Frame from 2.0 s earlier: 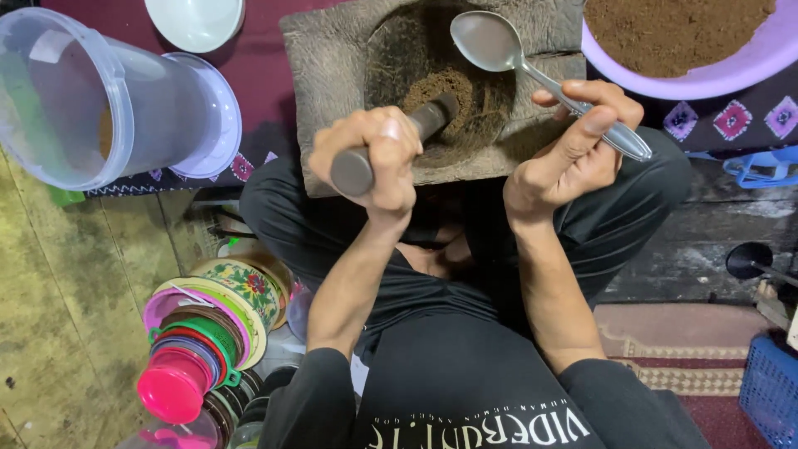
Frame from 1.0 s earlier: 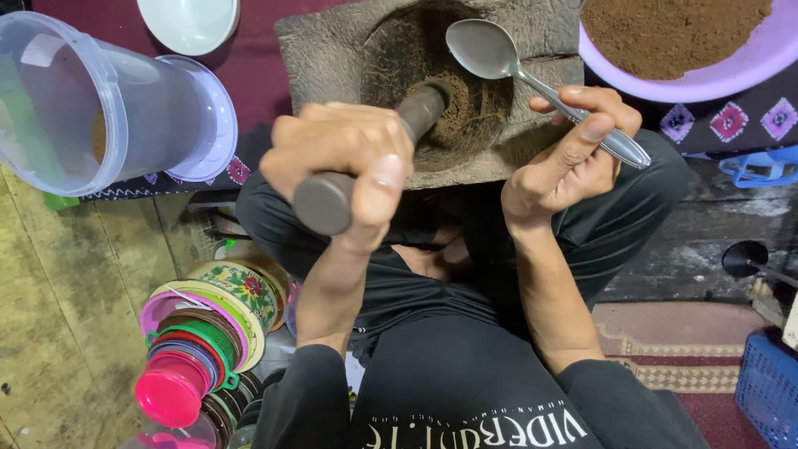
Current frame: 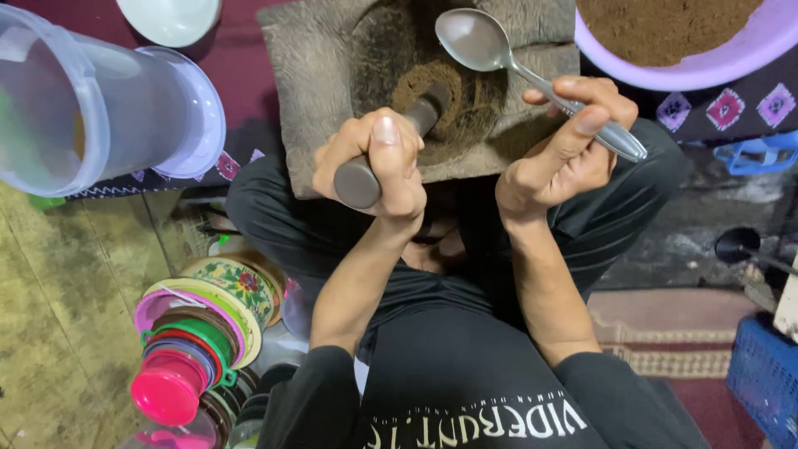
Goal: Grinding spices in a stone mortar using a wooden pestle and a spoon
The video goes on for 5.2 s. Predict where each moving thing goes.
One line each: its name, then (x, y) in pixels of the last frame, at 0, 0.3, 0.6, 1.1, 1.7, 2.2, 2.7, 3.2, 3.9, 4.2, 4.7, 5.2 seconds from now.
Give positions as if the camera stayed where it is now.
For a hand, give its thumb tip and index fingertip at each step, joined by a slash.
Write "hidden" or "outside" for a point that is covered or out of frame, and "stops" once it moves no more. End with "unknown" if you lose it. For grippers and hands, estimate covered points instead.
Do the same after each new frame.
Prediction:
dark cylindrical pestle: (409, 127) (390, 130) (406, 117) (390, 130) (384, 137) (403, 138) (404, 127) (381, 136) (394, 150) (409, 129) (390, 140) (400, 147)
metal spoon: (537, 82) (539, 86) (535, 88) (538, 88) (538, 96) (537, 98) (536, 96) (536, 97) (540, 100) (535, 92) (534, 98) (533, 103)
left hand: (384, 124)/(395, 167) (361, 113)/(360, 175) (403, 104)/(402, 146) (375, 132)/(361, 161) (363, 119)/(362, 174) (400, 138)/(403, 163) (387, 114)/(401, 153) (370, 148)/(351, 180) (386, 136)/(372, 197) (393, 122)/(404, 166) (382, 165)/(367, 172) (386, 132)/(385, 170)
right hand: (599, 117)/(563, 93) (602, 122)/(567, 96) (601, 121)/(566, 93) (601, 121)/(564, 96) (598, 128)/(560, 103) (596, 131)/(561, 104) (599, 125)/(564, 98) (597, 127)/(561, 100) (601, 130)/(563, 104) (599, 127)/(563, 100) (596, 128)/(562, 102) (592, 131)/(557, 108)

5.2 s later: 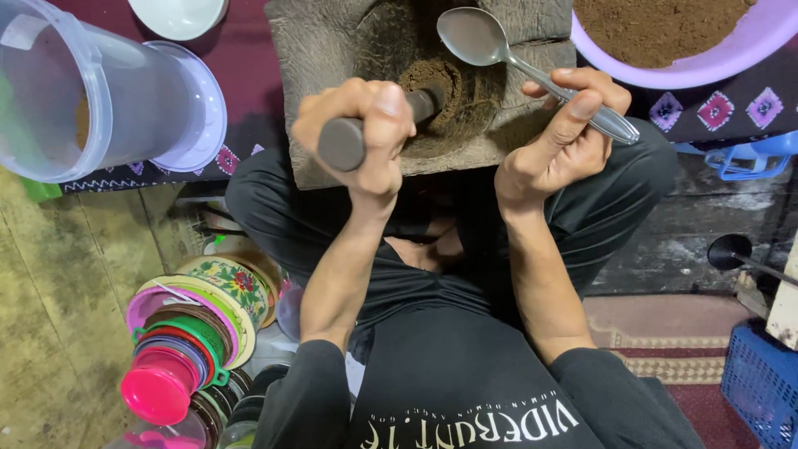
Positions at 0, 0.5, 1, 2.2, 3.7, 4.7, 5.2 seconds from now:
dark cylindrical pestle: (404, 112) (403, 108) (395, 93) (383, 113) (384, 115) (393, 108) (380, 108)
left hand: (391, 96)/(389, 138) (374, 105)/(385, 147) (399, 81)/(372, 143) (369, 101)/(367, 151) (350, 93)/(365, 147) (402, 96)/(387, 147) (368, 97)/(372, 157)

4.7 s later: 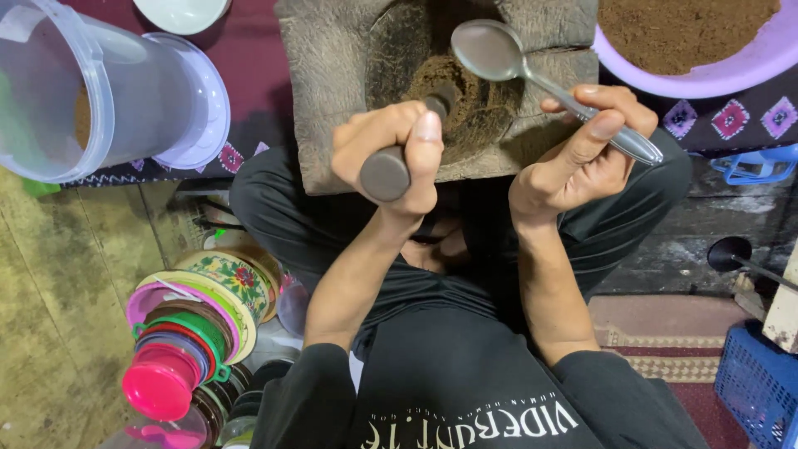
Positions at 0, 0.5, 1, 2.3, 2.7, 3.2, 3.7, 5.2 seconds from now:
dark cylindrical pestle: (421, 125) (415, 131) (426, 134) (408, 111) (396, 125) (407, 120) (408, 108) (404, 103)
left hand: (432, 114)/(412, 164) (405, 121)/(402, 178) (418, 130)/(426, 165) (402, 99)/(410, 139) (355, 130)/(367, 173) (395, 104)/(403, 145) (436, 98)/(396, 157) (441, 78)/(389, 144)
right hand: (618, 113)/(585, 90) (618, 119)/(588, 95) (615, 121)/(583, 96) (606, 109)/(576, 93) stops

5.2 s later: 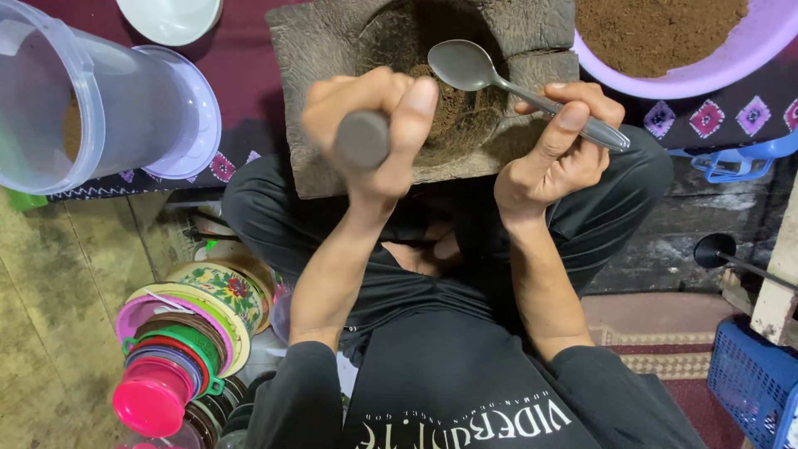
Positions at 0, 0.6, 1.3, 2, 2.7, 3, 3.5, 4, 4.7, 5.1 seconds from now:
dark cylindrical pestle: (397, 109) (401, 126) (388, 124) (348, 137) (253, 148) (255, 147) (270, 139) (260, 150) (276, 142) (291, 141)
metal spoon: (526, 96) (530, 100) (530, 99) (517, 93) (438, 123) (412, 137) (376, 150) (385, 136) (405, 129) (478, 129)
left hand: (431, 84)/(383, 148) (405, 115)/(384, 172) (360, 134)/(353, 169) (248, 144)/(275, 165) (103, 196)/(165, 204) (121, 206)/(177, 212) (145, 188)/(196, 204) (138, 195)/(188, 205) (145, 191)/(196, 203) (135, 153)/(181, 182)
right hand: (580, 111)/(553, 99) (585, 119)/(560, 99) (584, 120)/(563, 99) (562, 103)/(537, 87) (434, 106)/(447, 124) (385, 124)/(414, 149) (374, 144)/(371, 149) (367, 131)/(378, 148) (397, 116)/(412, 132) (500, 117)/(500, 127)

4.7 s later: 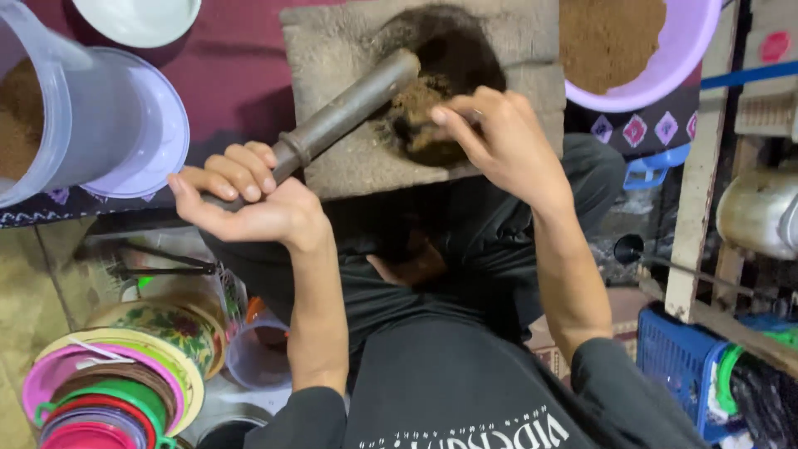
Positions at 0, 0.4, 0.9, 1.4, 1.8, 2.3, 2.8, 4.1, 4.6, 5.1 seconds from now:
dark cylindrical pestle: (322, 130) (334, 130) (340, 140) (352, 127) (350, 126) (349, 125) (345, 128) stops
metal spoon: (443, 122) (519, 121) (533, 138) (515, 121) (508, 116) (524, 104) (503, 103) (502, 97) (553, 83) (509, 110)
left hand: (174, 178)/(231, 193) (168, 133)/(218, 169) (184, 146)/(237, 189) (211, 125)/(258, 170) (207, 126)/(252, 161) stops
right hand: (440, 109)/(446, 126) (543, 110)/(537, 120) (570, 162)/(549, 147) (537, 147)/(525, 133) (531, 138)/(517, 126) (544, 117)/(528, 107) (528, 104)/(512, 97) (547, 84)/(523, 85) (594, 75)/(565, 80) (553, 92)/(531, 98)

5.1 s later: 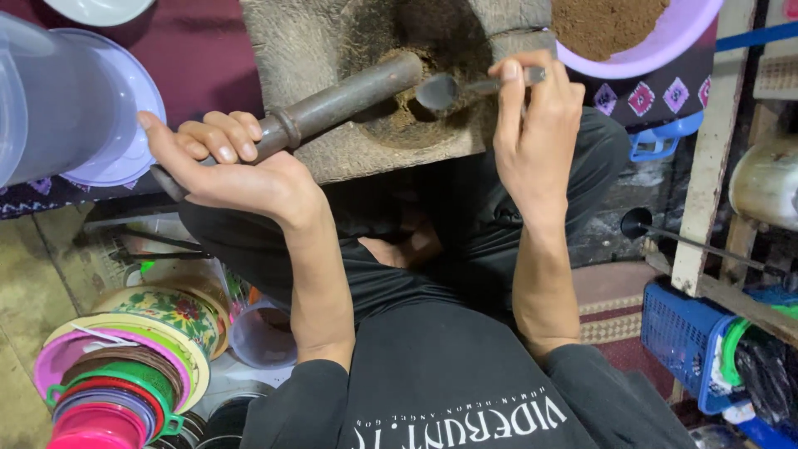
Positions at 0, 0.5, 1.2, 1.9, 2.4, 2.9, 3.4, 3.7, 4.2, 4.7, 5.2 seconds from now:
dark cylindrical pestle: (304, 121) (299, 120) (310, 128) (308, 93) (298, 98) (291, 100) (308, 106) (311, 93) (312, 94) (269, 135) (274, 135)
metal spoon: (481, 86) (493, 80) (517, 65) (518, 67) (502, 70) (476, 65) (473, 71) (475, 67) (469, 69) (483, 66) (504, 100)
left hand: (144, 124)/(202, 162) (142, 124)/(202, 163) (113, 139)/(194, 153) (108, 73)/(175, 117) (114, 82)/(174, 121) (132, 70)/(158, 107) (257, 110)/(219, 103) (273, 122)/(228, 90) (257, 127)/(231, 107) (207, 157)/(184, 155) (218, 145)/(211, 147)
right hand: (526, 63)/(505, 70) (549, 72)/(524, 76) (570, 72)/(544, 69) (578, 65)/(548, 67) (545, 59)/(524, 61) (512, 57)/(493, 60) (508, 58)/(489, 63) (505, 56)/(487, 61) (492, 66)/(479, 67) (538, 64)/(513, 60) (580, 138)/(540, 128)

